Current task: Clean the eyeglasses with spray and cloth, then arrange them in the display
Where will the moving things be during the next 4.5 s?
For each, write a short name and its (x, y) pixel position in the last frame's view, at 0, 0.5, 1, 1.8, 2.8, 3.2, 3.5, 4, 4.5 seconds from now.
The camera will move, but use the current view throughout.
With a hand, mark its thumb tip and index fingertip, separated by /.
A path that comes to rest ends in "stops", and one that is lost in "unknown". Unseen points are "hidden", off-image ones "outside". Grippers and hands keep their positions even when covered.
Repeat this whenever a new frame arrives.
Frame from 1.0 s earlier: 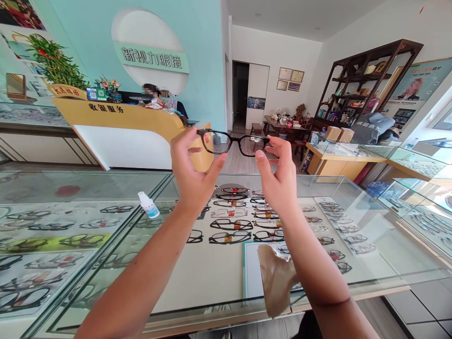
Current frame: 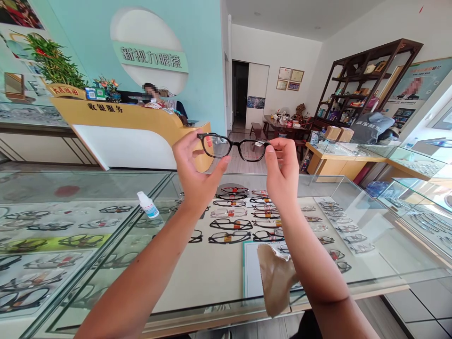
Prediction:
thick black-framed eyeglasses: (235, 147) (236, 148) (238, 154) (249, 169) (230, 156) (203, 200) (189, 218) (188, 223) (182, 228)
left hand: (230, 161)/(198, 134) (227, 159)/(209, 134) (233, 165)/(212, 135) (245, 177)/(226, 138) (232, 160)/(228, 161) (202, 197)/(200, 197) (189, 214)/(189, 213) (188, 223)/(187, 219) (183, 218)/(188, 213)
right hand: (269, 147)/(270, 146) (265, 150)/(268, 154) (267, 157)/(262, 152) (251, 165)/(253, 174) (237, 174)/(226, 173) (248, 184)/(254, 189) (247, 196)/(250, 198) (246, 193)/(251, 196) (240, 195)/(243, 199)

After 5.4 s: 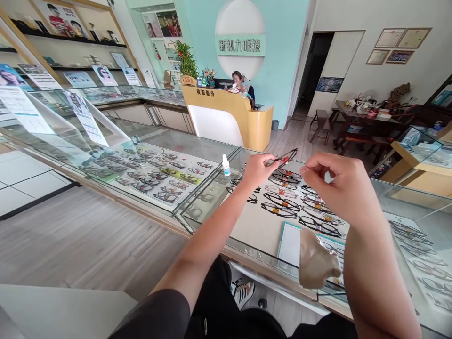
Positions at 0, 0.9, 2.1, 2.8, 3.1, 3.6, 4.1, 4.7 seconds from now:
thin-framed eyeglasses with red tag: (282, 158) (305, 181) (314, 177) (305, 172) (291, 158) (311, 173) (313, 177) (329, 174)
left hand: (281, 161)/(278, 164) (302, 186)/(302, 185) (304, 186)/(298, 186) (297, 176)/(293, 176) (287, 164)/(283, 166) (303, 184)/(301, 181) (306, 192)/(296, 183) (234, 161)/(220, 150)
right hand: (305, 170)/(311, 181) (301, 192)/(311, 202) (306, 188)/(300, 181) (310, 188)/(307, 182) (307, 187)/(307, 186) (296, 192)/(297, 180) (295, 194)/(295, 184) (314, 185)/(308, 180)

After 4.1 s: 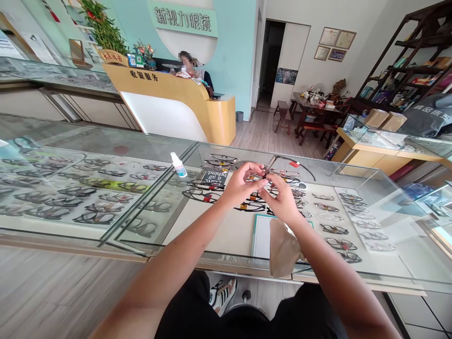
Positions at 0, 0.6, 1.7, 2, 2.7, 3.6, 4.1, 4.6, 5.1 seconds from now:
thin-framed eyeglasses with red tag: (273, 169) (289, 163) (277, 169) (268, 172) (272, 171) (283, 169) (283, 168) (285, 167) (299, 161)
small white spray bottle: (179, 166) hidden (232, 169) (242, 176) (246, 179) (194, 150) (184, 155) (175, 160) (180, 165)
left hand: (270, 184)/(260, 176) (189, 160)/(168, 149) (225, 145)/(233, 180) (246, 159)/(247, 184) (250, 165)/(248, 189) (200, 139)/(203, 151) unknown
right hand: (260, 188)/(258, 178) (277, 176)/(271, 171) (271, 179)/(261, 179) (267, 183)/(258, 187) (271, 180)/(261, 186) (284, 172)/(272, 172) (284, 171)/(273, 172) (286, 171)/(276, 172) (301, 162)/(289, 163)

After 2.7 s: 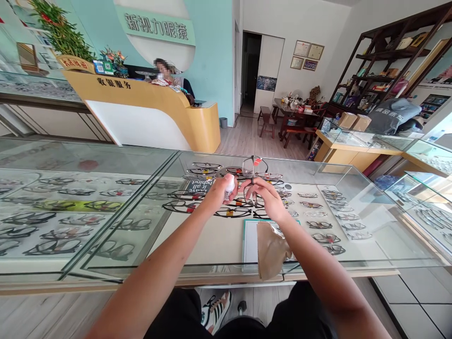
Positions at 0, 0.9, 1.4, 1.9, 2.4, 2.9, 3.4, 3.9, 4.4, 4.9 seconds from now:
thin-framed eyeglasses with red tag: (253, 176) (263, 173) (264, 172) (266, 171) (278, 164) (279, 163) (273, 166) (250, 180) (248, 181) (246, 180)
small white spray bottle: (229, 186) (173, 161) (162, 167) (153, 172) (158, 178) stops
beige cleaning cloth: (272, 250) (272, 250) (272, 250) (272, 250) (272, 250) (276, 250) (239, 184) (238, 177) (246, 175) (243, 178)
left hand: (232, 172)/(232, 195) (179, 149)/(183, 161) unknown
right hand: (252, 184)/(244, 192) (264, 176)/(253, 177) (265, 175)/(255, 177) (267, 174)/(257, 177) (279, 165)/(269, 166) (278, 166)/(268, 167) (274, 173)/(263, 174) (250, 185)/(243, 194) (246, 187)/(241, 197) (245, 188)/(241, 199)

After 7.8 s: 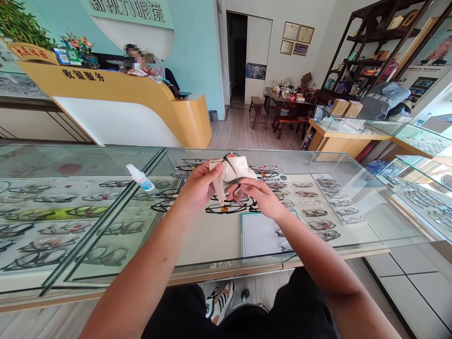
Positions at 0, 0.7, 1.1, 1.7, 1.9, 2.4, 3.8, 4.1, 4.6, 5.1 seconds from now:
thin-framed eyeglasses with red tag: (235, 177) (239, 174) (238, 176) (236, 177) (234, 178) (236, 178) (237, 177) (254, 164) (250, 168) (245, 170)
beige cleaning cloth: (230, 174) (236, 171) (237, 173) (235, 174) (230, 175) (230, 175) (231, 174) (231, 176) (239, 199) (239, 199)
left hand: (224, 166)/(223, 173) (237, 175)/(233, 166) (238, 176)/(237, 175) (240, 180)/(236, 173) (234, 175)/(231, 172) (225, 167)/(228, 171) (221, 162)/(226, 172) (223, 163)/(230, 168) (242, 178)/(250, 177) (245, 179)/(247, 184)
right hand: (238, 185)/(232, 197) (241, 182)/(239, 193) (240, 183)/(238, 194) (238, 186)/(235, 198) (237, 187)/(233, 200) (239, 186)/(236, 200) (240, 183)/(238, 198) (258, 170)/(248, 180) (254, 173)/(239, 177) (247, 177)/(231, 182)

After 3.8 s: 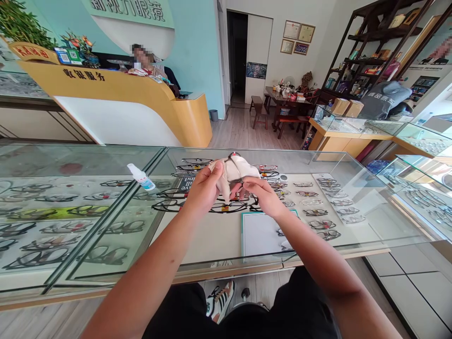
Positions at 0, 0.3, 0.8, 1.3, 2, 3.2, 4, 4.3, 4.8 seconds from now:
thin-framed eyeglasses with red tag: (238, 176) (255, 163) (251, 167) (246, 170) stops
beige cleaning cloth: (232, 173) (232, 176) (240, 198) (240, 199) (243, 195) (246, 194) (246, 197) stops
left hand: (223, 162)/(227, 172) (224, 162)/(231, 168) (243, 177)/(251, 177) (246, 179)/(247, 184) (257, 194)/(249, 189) (248, 179)/(248, 187) (250, 185)/(247, 184) (243, 178)/(243, 189) (245, 180)/(245, 182)
right hand: (241, 182)/(239, 198) (260, 169)/(249, 179) (255, 172)/(240, 176) (248, 177)/(233, 181) (248, 175)/(241, 185) (251, 175)/(239, 177) (250, 177)/(232, 180) (251, 176)/(237, 182) (247, 178)/(230, 179)

